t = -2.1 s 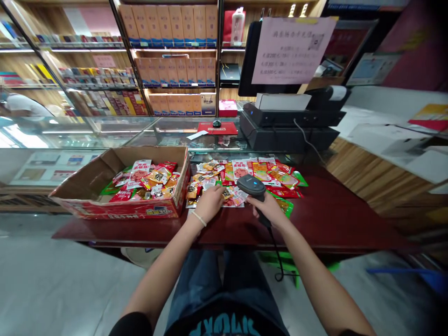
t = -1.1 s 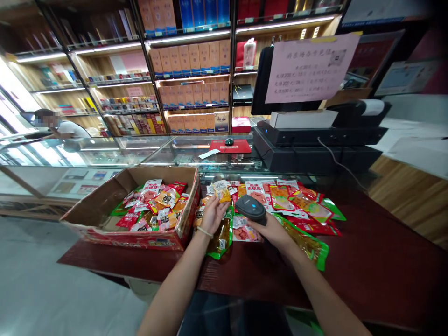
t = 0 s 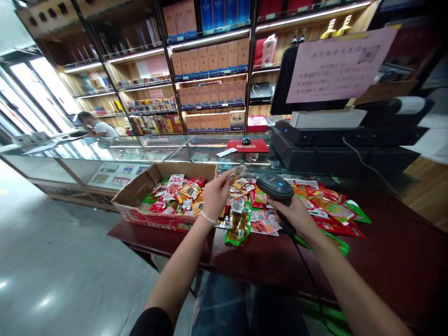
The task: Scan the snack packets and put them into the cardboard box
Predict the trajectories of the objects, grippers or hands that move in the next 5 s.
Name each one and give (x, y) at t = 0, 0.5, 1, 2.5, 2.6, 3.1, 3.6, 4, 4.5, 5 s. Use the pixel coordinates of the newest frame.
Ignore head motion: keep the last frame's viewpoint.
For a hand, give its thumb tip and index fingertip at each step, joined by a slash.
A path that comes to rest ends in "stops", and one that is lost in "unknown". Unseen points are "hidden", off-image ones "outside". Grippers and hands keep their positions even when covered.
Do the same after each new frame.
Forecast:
black barcode scanner: (278, 195) (249, 195) (285, 190) (291, 199) (288, 201) (279, 206) (294, 197) (308, 192) (267, 186) (271, 186)
small orange and white snack packet: (236, 173) (192, 190) (190, 191) (190, 191) (190, 191) (190, 191) (190, 191) (190, 191) (190, 191) hidden
long white and red snack packet: hidden hidden hidden (255, 181) (254, 178) (253, 178) (257, 182) (254, 167) (186, 175) (184, 187)
left hand: (233, 179)/(234, 170) (189, 188)/(191, 181) (246, 185)/(248, 178) (246, 181)/(245, 181) (245, 181)/(245, 180) (242, 181)/(249, 178) (257, 184)/(251, 182) (253, 171)/(249, 169) (187, 181)/(191, 169) (206, 185)/(209, 179)
right hand: (266, 199)/(269, 201) (238, 200)/(243, 202) (275, 192)/(277, 195) (282, 204)/(286, 204) (279, 207)/(281, 205) (274, 213)/(272, 208) (285, 201)/(287, 204) (298, 193)/(296, 199) (257, 188)/(256, 192) (262, 189)/(261, 194)

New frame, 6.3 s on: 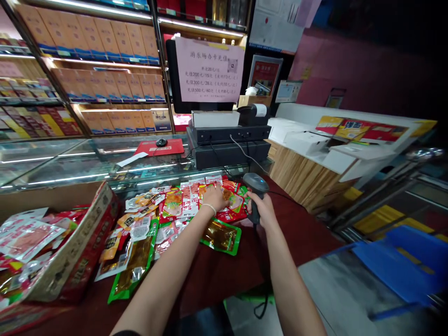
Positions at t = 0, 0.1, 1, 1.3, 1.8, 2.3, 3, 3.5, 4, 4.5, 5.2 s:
black barcode scanner: (255, 191) (253, 191) (181, 205) (174, 212) (167, 216) (182, 204) (190, 199) (196, 195) (240, 209) (251, 212) (215, 199)
red-edged orange snack packet: (232, 199) (230, 199) (151, 202) (149, 202) (149, 203) (156, 204) (12, 223) hidden hidden hidden hidden
large green-edged snack pouch: (220, 236) (220, 236) (220, 236) (220, 236) (220, 236) (220, 236) (220, 236) (220, 236) (220, 236) (224, 234) (153, 205)
left hand: (230, 203)/(220, 186) (228, 201)/(223, 188) (146, 208)/(144, 203) (141, 209)/(143, 201) (145, 210)/(147, 199) (150, 209)/(150, 204) (12, 233)/(32, 210) (36, 224)/(50, 210) (199, 225)/(206, 214) (221, 241)/(225, 228) (153, 201)/(143, 192)
right hand: (248, 192)/(247, 193) (246, 192)/(247, 192) (170, 211)/(174, 217) (162, 223)/(169, 219) (159, 230)/(163, 221) (170, 211)/(177, 215) (181, 202)/(183, 207) (187, 199)/(191, 199) (230, 213)/(234, 216) (242, 216)/(244, 219) (204, 204)/(209, 208)

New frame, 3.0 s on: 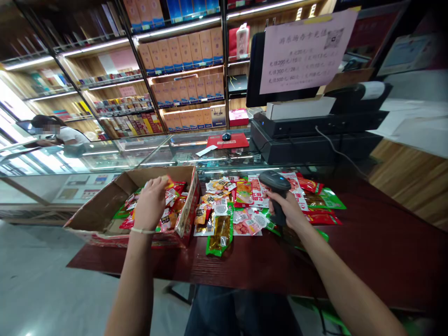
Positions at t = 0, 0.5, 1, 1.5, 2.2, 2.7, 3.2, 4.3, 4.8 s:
black barcode scanner: (276, 190) (284, 187) (343, 212) (359, 219) (310, 195) (254, 194) (250, 200) (215, 185) (231, 186)
large green-edged snack pouch: (298, 236) (298, 236) (298, 236) (306, 233) (240, 190) (224, 196) (226, 198) (148, 205) (145, 213)
left hand: (166, 191)/(171, 179) (176, 188)/(178, 181) (284, 217)/(291, 208) (303, 241)/(307, 229) (241, 186)/(229, 178) (228, 195)/(224, 187) (229, 197)/(229, 191) (154, 196)/(157, 178) (181, 194)/(187, 184)
right hand: (267, 192)/(266, 196) (275, 189)/(276, 190) (328, 213)/(330, 217) (345, 220)/(344, 224) (297, 198)/(298, 203) (245, 200)/(248, 202) (242, 209)/(247, 207) (206, 194)/(211, 194) (222, 193)/(227, 193)

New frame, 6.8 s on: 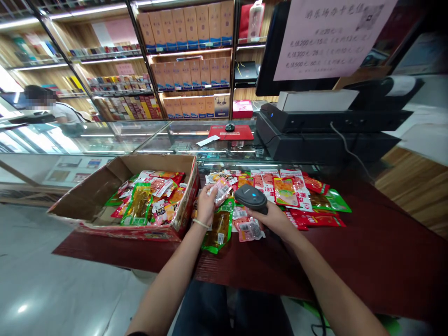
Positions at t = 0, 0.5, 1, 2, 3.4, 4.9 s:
black barcode scanner: (253, 201) (252, 203) (258, 184) (241, 184) (335, 188) (258, 194)
small pink and clear snack packet: (221, 191) (221, 192) (217, 175) hidden hidden hidden
red-edged orange snack packet: (286, 191) (286, 191) (286, 191) (286, 191) (287, 195) (224, 181)
left hand: (219, 187)/(216, 187) (220, 188)/(216, 186) (217, 179)/(215, 171) (190, 187)/(196, 178) (283, 209)/(295, 204) (221, 184)/(221, 181)
right hand: (246, 212)/(247, 207) (246, 215)/(245, 205) (247, 191)/(252, 193) (231, 192)/(235, 191) (321, 188)/(324, 194) (249, 203)/(252, 201)

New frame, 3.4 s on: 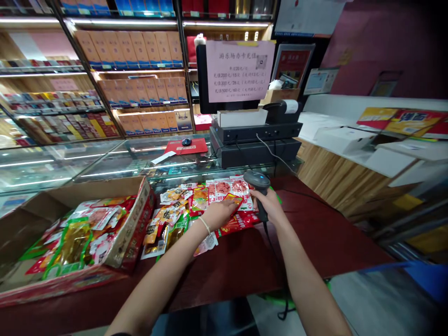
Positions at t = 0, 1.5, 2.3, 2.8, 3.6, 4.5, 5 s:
black barcode scanner: (258, 189) (203, 206) (169, 200) (178, 200) (229, 187) (225, 195) (221, 197)
red-edged orange snack packet: (233, 200) (177, 197) (106, 192) (106, 200) (105, 212) stops
red-edged orange snack packet: (200, 198) hidden hidden hidden (199, 195) (185, 192) (181, 198)
left hand: (230, 213)/(239, 207) (170, 201)/(172, 198) (96, 207)/(96, 186) (110, 207)/(118, 197) (207, 202)/(198, 194) (183, 196)/(183, 192) (182, 196)/(184, 194)
right hand: (249, 190)/(253, 194) (194, 216)/(199, 213) (156, 210)/(164, 211) (166, 208)/(174, 208) (219, 189)/(224, 195) (217, 200)/(221, 203) (213, 202)/(218, 206)

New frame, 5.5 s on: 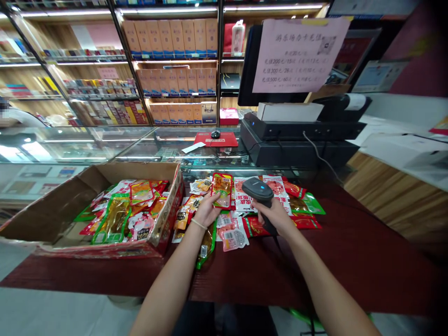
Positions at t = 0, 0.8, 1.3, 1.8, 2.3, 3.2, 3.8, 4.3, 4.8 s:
black barcode scanner: (260, 197) (261, 195) (237, 194) (228, 205) (252, 221) (272, 204) (267, 192) stops
red-edged orange snack packet: (222, 190) (224, 186) (152, 175) (145, 200) (139, 224) stops
large green-edged snack pouch: (206, 244) (206, 244) (206, 244) (206, 244) (208, 230) (222, 198) (216, 189) (218, 192) (223, 196)
left hand: (222, 193)/(223, 190) (228, 190)/(226, 185) (146, 186)/(152, 170) (160, 208)/(166, 195) (221, 257)/(212, 226) (214, 199)/(216, 198) (214, 183)/(216, 185) (205, 188)/(222, 189) (219, 192)/(226, 191)
right hand: (250, 202)/(253, 204) (252, 200)/(256, 205) (226, 200)/(230, 201) (218, 212)/(223, 211) (241, 228)/(246, 228) (261, 208)/(261, 214) (257, 196)/(258, 202) stops

